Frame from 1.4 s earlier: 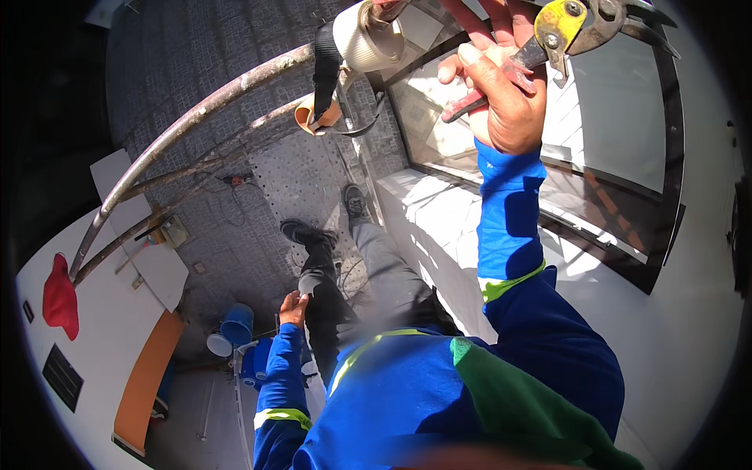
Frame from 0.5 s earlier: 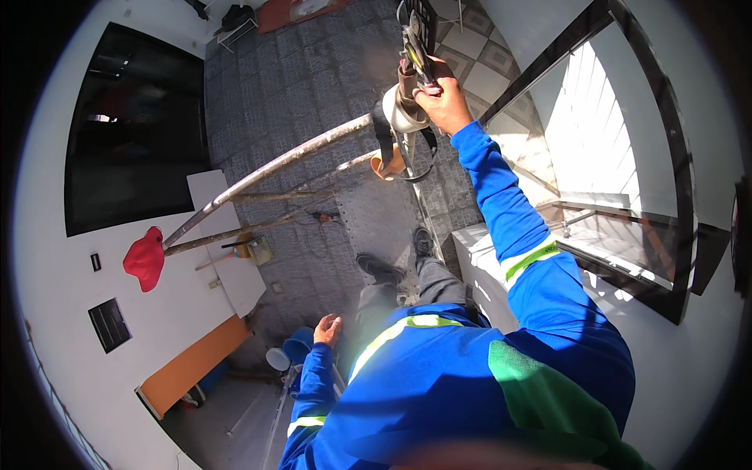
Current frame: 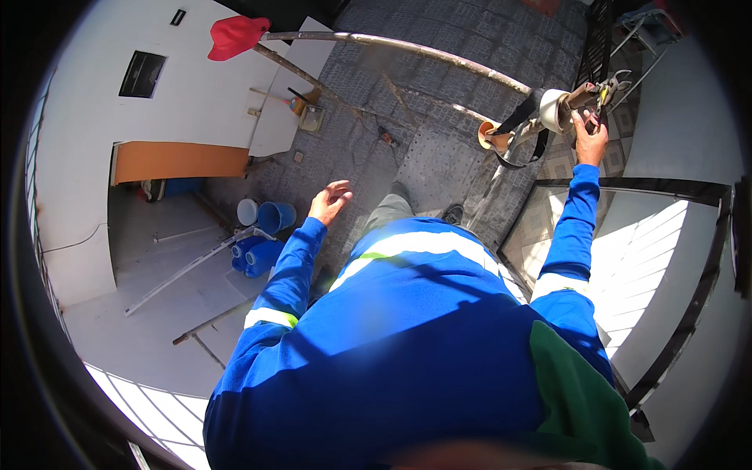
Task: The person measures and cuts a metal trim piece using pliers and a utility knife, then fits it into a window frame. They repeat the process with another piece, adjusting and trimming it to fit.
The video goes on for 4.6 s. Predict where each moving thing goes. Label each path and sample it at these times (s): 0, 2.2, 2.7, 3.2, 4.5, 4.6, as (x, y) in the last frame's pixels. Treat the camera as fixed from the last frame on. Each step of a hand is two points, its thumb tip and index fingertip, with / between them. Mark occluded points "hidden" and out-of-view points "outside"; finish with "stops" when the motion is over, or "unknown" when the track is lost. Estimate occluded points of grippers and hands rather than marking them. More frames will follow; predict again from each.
long silver metal trim piece: hidden hidden hidden hidden (327, 148) (342, 146)
right hand: (574, 111)/(586, 113) outside/(390, 461) outside unknown

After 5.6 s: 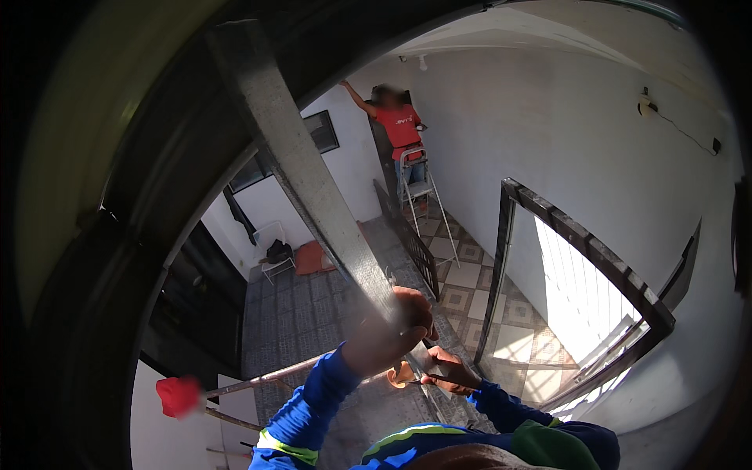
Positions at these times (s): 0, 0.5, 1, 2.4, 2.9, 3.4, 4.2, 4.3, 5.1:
long silver metal trim piece: (358, 264) (354, 179) (317, 132) (384, 368) (298, 380) (332, 316) (307, 156) (305, 151) (297, 146)
left hand: (424, 334)/(426, 304) (463, 308)/(450, 261) (289, 169)/(267, 163) (305, 397)/(312, 369) (269, 377)/(284, 362) (302, 339)/(291, 307) (230, 202)/(252, 190) (230, 200)/(242, 172) (203, 203)/(248, 184)
right hand: (419, 382)/(420, 358) (532, 159)/(531, 132) (503, 56)/(491, 34) (415, 366)/(412, 361) (412, 383)/(402, 383) (462, 267)/(461, 261) (527, 99)/(507, 83) (514, 92)/(498, 78) (498, 90)/(480, 58)

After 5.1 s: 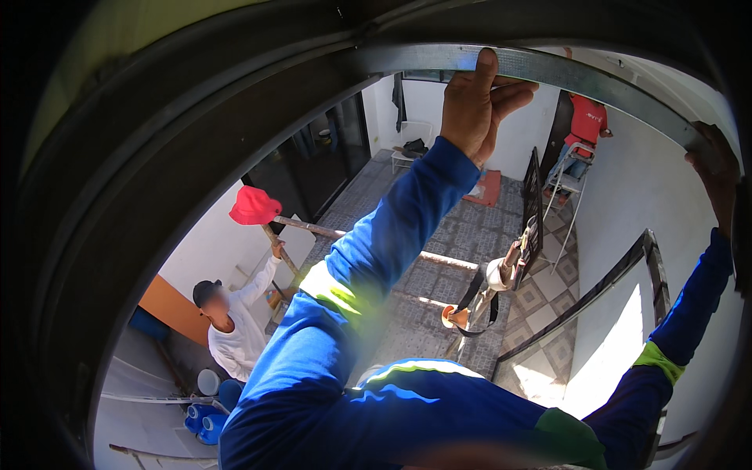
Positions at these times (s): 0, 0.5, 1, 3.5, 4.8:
long silver metal trim piece: (558, 70) (563, 61) (553, 78) (548, 70) (616, 85)
left hand: (486, 49)/(516, 66) (485, 54)/(504, 62) (478, 75)/(498, 76) (458, 61)/(483, 62) (448, 63)/(478, 63)
right hand: (697, 153)/(697, 120) (698, 124)/(699, 100) (702, 148)/(706, 130) (689, 121)/(690, 112) (697, 124)/(695, 105)

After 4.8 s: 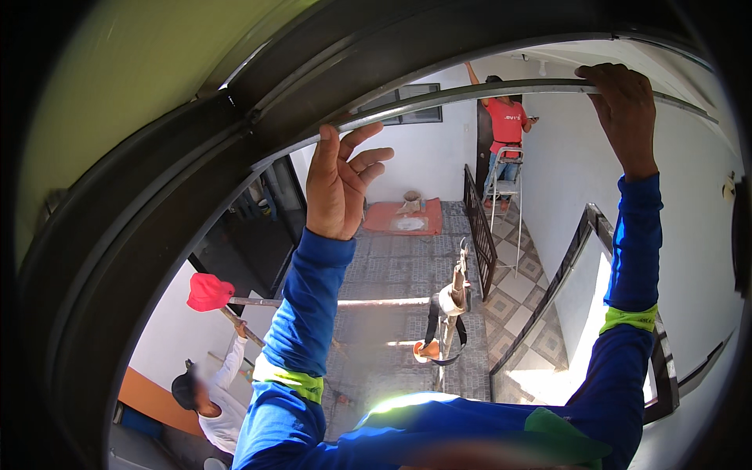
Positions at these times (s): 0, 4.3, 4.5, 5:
long silver metal trim piece: (488, 89) hidden hidden (449, 162)
left hand: (320, 132)/(351, 120) (266, 270)/(239, 236) (316, 270)/(300, 226) (274, 162)/(308, 139)

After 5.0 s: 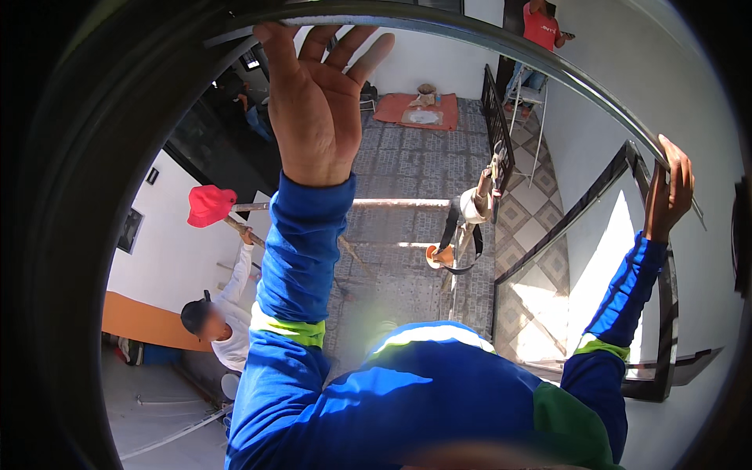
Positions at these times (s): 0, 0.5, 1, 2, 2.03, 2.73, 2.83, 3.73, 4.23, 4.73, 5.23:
yellow and red tin snips: (496, 170) (496, 170) (498, 163) (508, 146) (513, 135) (459, 247) (459, 255) (439, 259) (444, 259) (447, 260) (450, 261)
long silver metal trim piece: (517, 47) (436, 188) (390, 197) (374, 291) (373, 289) (402, 254) (402, 251) (421, 245) (423, 245) stops
left hand: (255, 31)/outside (357, 109)/(418, 81) (401, 139)/(433, 148) (375, 265)/(394, 262) (375, 264)/(393, 261) (407, 245)/(411, 254) (405, 244)/(409, 254) (422, 241)/(423, 251) (423, 242)/(427, 250) (428, 243)/(429, 250) (432, 245)/(429, 251)
right hand: (659, 153)/(662, 139) (463, 281)/(482, 244) (494, 193)/(496, 188) (509, 172)/(510, 174) (515, 164)/(516, 165) (513, 261)/(490, 267) (513, 267)/(490, 274) (481, 299)/(476, 279) (480, 292)/(478, 269) (481, 292)/(480, 266) (481, 289)/(483, 271)

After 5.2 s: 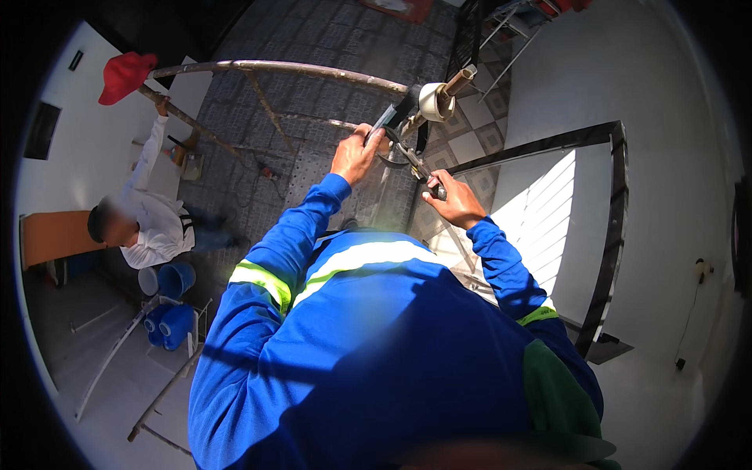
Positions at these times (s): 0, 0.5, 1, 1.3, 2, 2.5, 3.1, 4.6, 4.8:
left hand: (381, 132)/(374, 137) (384, 143)/(372, 138) (370, 140)/(371, 141) (367, 145)/(372, 145) (371, 142)/(376, 144) (373, 139)/(374, 142) (370, 143)/(373, 140) (361, 153)/(373, 143) (361, 153)/(374, 140)
right hand: (426, 197)/(432, 177) (430, 193)/(435, 181) (415, 195)/(422, 180) (418, 187)/(427, 177) (413, 185)/(423, 175) (413, 183)/(425, 173) (414, 186)/(419, 174) (427, 189)/(432, 173) (432, 185)/(437, 172)

